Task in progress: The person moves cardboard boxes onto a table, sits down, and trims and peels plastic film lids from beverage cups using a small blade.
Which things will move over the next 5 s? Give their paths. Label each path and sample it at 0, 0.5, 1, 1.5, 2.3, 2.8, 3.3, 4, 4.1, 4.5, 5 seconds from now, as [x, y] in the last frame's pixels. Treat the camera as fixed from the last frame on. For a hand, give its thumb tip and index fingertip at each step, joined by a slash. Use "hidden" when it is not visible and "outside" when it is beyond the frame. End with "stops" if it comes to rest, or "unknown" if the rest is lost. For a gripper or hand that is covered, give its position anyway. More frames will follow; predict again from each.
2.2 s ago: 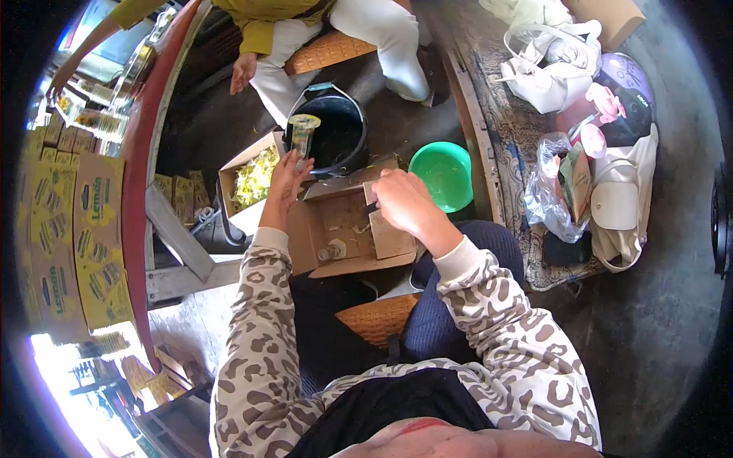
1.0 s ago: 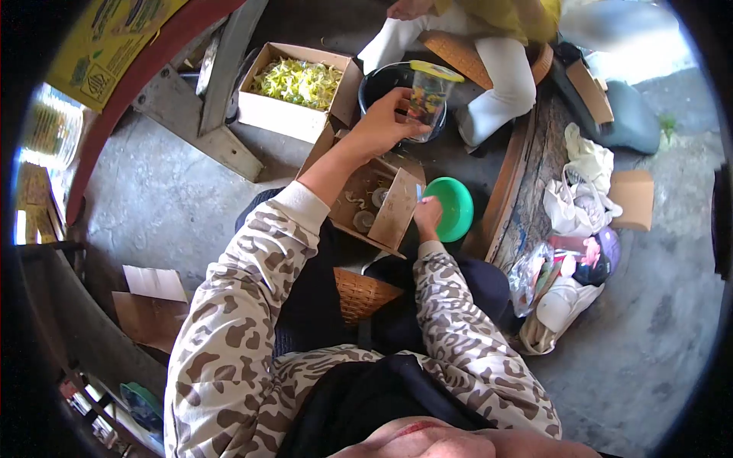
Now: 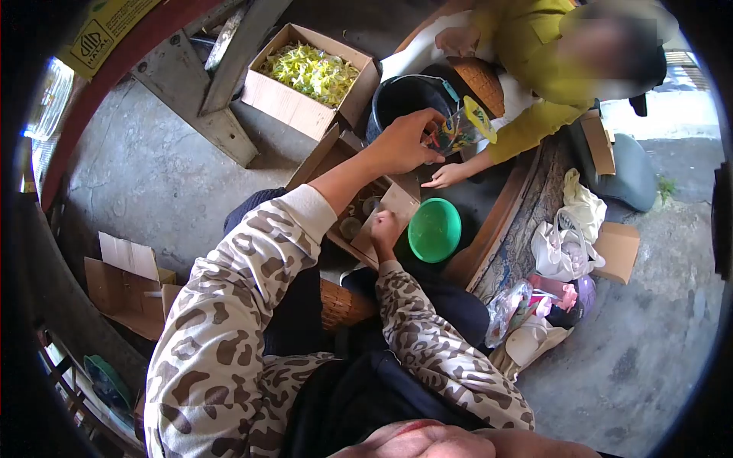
clear plastic drink cup with yellow rim: [460, 128] [451, 135] [439, 152] [443, 190] [411, 135] [438, 149] [440, 147] [405, 104] [400, 108] [402, 111] [405, 116]
small metal blade: [362, 207] [360, 211] [450, 191] [471, 209] [401, 226] [377, 226] [370, 226] [376, 236] stops
printed plastic film lid: [479, 119] [460, 130] [445, 151] [447, 189] [415, 131] [443, 144] [445, 145] [410, 98] [405, 101] [408, 105] [411, 110]
left hand: [437, 160]/[441, 124] [425, 164]/[437, 121] [431, 179]/[438, 135] [435, 206]/[447, 173] [418, 158]/[412, 122] [441, 169]/[437, 135] [441, 172]/[439, 135] [420, 136]/[402, 88] [413, 140]/[394, 91] [411, 140]/[395, 95] [421, 144]/[409, 102]
right hand: [380, 216]/[381, 216] [364, 221]/[368, 216] [451, 209]/[453, 203] [483, 224]/[486, 220] [419, 231]/[417, 228] [383, 234]/[383, 229] [373, 237]/[373, 232] [506, 305]/[593, 228] [510, 431]/[665, 305] unknown

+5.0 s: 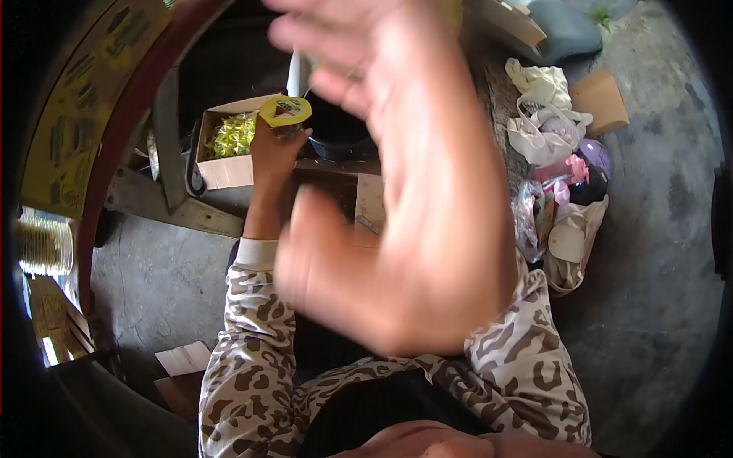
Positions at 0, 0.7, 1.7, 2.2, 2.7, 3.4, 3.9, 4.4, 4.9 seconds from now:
clear plastic drink cup with yellow rim: [284, 117] [296, 123] [315, 115] [310, 118] [314, 123] [352, 159] [371, 163] [377, 167] [371, 174]
printed plastic film lid: [285, 110] [296, 118] [316, 110] [311, 112] [317, 119] [357, 157] [376, 162] [386, 163] [381, 172]
left hand: [309, 126]/[282, 106] [315, 134]/[292, 115] [333, 131]/[311, 106] [325, 136]/[296, 113] [330, 141]/[306, 113] [368, 172]/[351, 141] [390, 180]/[379, 151] [384, 179]/[374, 155] [394, 192]/[381, 158]
right hand: [319, 155]/outside [407, 194]/[412, 192] [431, 183]/[431, 184] [406, 194]/[413, 188] [377, 207]/[376, 203] [359, 157]/[365, 141] [384, 150]/[385, 150] [391, 141]/[391, 141] [381, 154]/[381, 151]

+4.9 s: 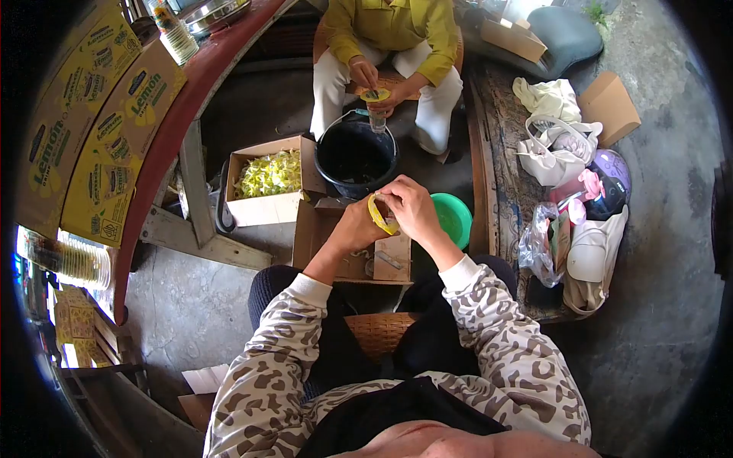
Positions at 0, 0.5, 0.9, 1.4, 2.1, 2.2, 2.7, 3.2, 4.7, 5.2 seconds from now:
printed plastic film lid: [386, 212] [396, 199] [422, 174] [391, 202] [390, 201] [390, 201] [389, 201] [386, 205] [393, 193] [398, 191]
left hand: [399, 230]/[387, 199] [400, 222]/[390, 202] [394, 224]/[381, 197] [399, 221]/[381, 194] [397, 211]/[384, 199] [397, 210]/[384, 198] [388, 210]/[374, 195] [384, 219]/[375, 202] [380, 223]/[383, 207] [384, 226]/[389, 210]
right hand: [385, 195]/[385, 192] [395, 179]/[396, 180] [422, 168]/[420, 167] [387, 204]/[391, 191] [391, 192]/[391, 193] [392, 190]/[392, 191] [387, 204]/[391, 196] [394, 201]/[389, 199] [404, 183]/[403, 183] [410, 178]/[409, 179]

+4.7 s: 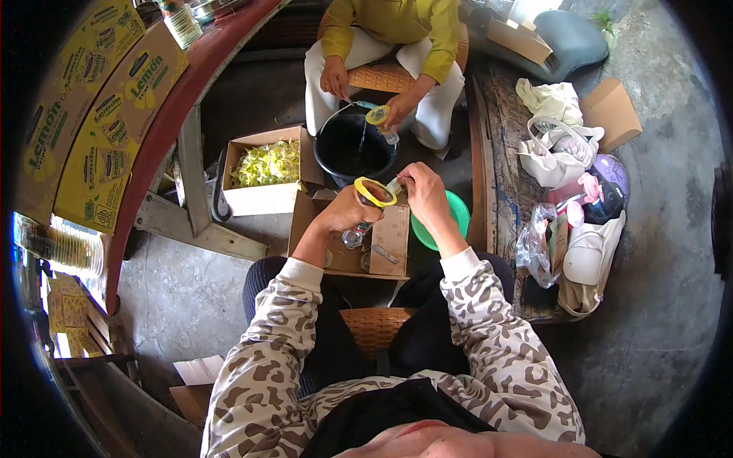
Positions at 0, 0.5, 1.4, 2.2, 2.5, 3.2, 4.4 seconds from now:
clear plastic drink cup with yellow rim: [368, 206] [374, 208] [355, 166] [286, 148] [273, 145] [294, 143] [270, 149]
printed plastic film lid: [394, 187] [399, 185] [332, 200] hidden hidden hidden hidden
left hand: [380, 217]/[384, 201] [384, 220]/[390, 204] [373, 179]/[355, 157] [299, 142]/[286, 141] [291, 138]/[272, 141] [316, 142]/[294, 135] [288, 145]/[272, 143]
right hand: [405, 177]/[404, 177] [411, 172]/[410, 174] [340, 197]/[340, 195] [285, 162]/[286, 161] [291, 166]/[293, 161] [365, 222]/[362, 218] [328, 242]/[328, 239]

